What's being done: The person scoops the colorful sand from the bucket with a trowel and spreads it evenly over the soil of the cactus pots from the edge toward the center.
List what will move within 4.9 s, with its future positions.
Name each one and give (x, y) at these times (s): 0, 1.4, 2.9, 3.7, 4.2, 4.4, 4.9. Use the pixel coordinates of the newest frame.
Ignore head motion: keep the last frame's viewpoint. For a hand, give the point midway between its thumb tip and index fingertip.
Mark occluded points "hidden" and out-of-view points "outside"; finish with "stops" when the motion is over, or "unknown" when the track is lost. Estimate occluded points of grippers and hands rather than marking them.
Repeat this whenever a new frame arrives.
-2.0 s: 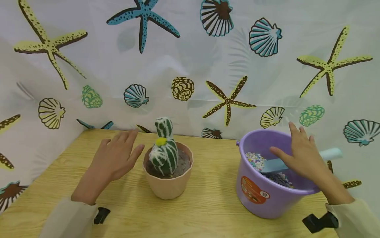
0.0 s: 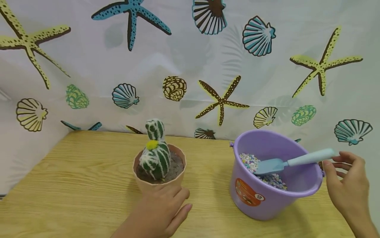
light blue plastic trowel: (290, 163) (284, 154) (295, 156) (295, 156) (290, 154) (288, 153) (278, 154)
left hand: (181, 195) (222, 162) (227, 149) stops
right hand: (309, 151) (282, 133) (279, 131) (281, 131) (279, 132) (277, 131) (268, 133)

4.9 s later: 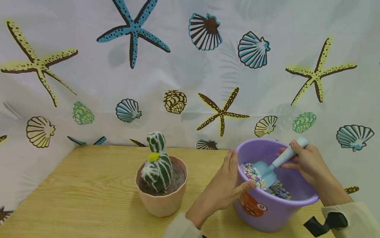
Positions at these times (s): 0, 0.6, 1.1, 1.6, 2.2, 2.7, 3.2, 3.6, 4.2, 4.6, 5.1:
light blue plastic trowel: (277, 163) (274, 169) (276, 168) (279, 163) (283, 160) (283, 160) (284, 157) (286, 155) (278, 153) (271, 152) (260, 150)
right hand: (268, 141) (265, 145) (271, 144) (276, 141) (283, 138) (283, 138) (287, 139) (292, 140) (285, 138) (281, 137) (271, 134)

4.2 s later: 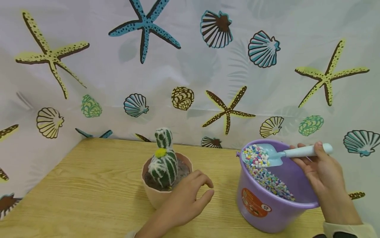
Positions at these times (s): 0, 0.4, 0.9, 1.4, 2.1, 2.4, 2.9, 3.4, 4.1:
light blue plastic trowel: (286, 154) (278, 153) (266, 150) (258, 148) (246, 147) (241, 147) (231, 147) (221, 149) (211, 154)
left hand: (202, 182) (186, 191) (160, 190) (141, 177) (141, 161) (142, 163) (147, 164) (148, 168) (150, 168)
right hand: (293, 140) (289, 138) (278, 135) (270, 133) (258, 132) (254, 131) (244, 131) (232, 132) (215, 133)

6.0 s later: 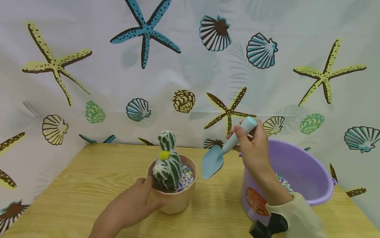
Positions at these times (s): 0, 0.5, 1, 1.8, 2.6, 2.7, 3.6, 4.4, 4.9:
light blue plastic trowel: (225, 149) (237, 150) (254, 149) (283, 144) (296, 149) (297, 150) (294, 159) (294, 160) (280, 156)
left hand: (155, 178) (166, 197) (184, 202) (205, 199) (220, 173) (220, 171) (234, 163) (240, 160) (240, 160)
right hand: (222, 124) (234, 125) (253, 125) (286, 120) (291, 127) (290, 128) (276, 138) (280, 138) (277, 134)

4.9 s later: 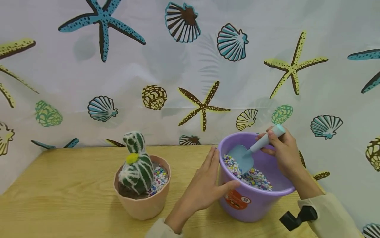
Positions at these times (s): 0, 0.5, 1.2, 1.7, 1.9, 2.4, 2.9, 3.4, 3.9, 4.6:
light blue plastic trowel: (253, 150) (258, 154) (254, 154) (258, 158) (259, 157) (261, 153) (263, 151) (265, 152) (265, 151) (264, 148)
left hand: (214, 157) (215, 157) (215, 158) (215, 157) (215, 157) (214, 158) (214, 158) (214, 158) (215, 159) (208, 164)
right hand: (249, 129) (244, 134) (252, 131) (256, 135) (258, 134) (263, 133) (267, 133) (269, 132) stops

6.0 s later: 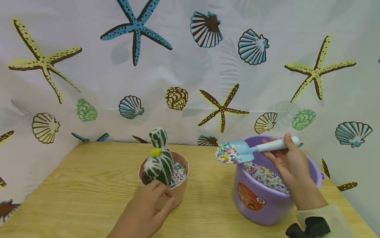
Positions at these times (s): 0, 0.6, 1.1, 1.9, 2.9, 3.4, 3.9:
light blue plastic trowel: (256, 149) (240, 148) (233, 149) (225, 149) (210, 157) (206, 158) (203, 159)
left hand: (167, 191) (146, 182) (147, 166) (154, 166) stops
right hand: (267, 133) (253, 131) (246, 131) (238, 132) (218, 136) (208, 137) (200, 138)

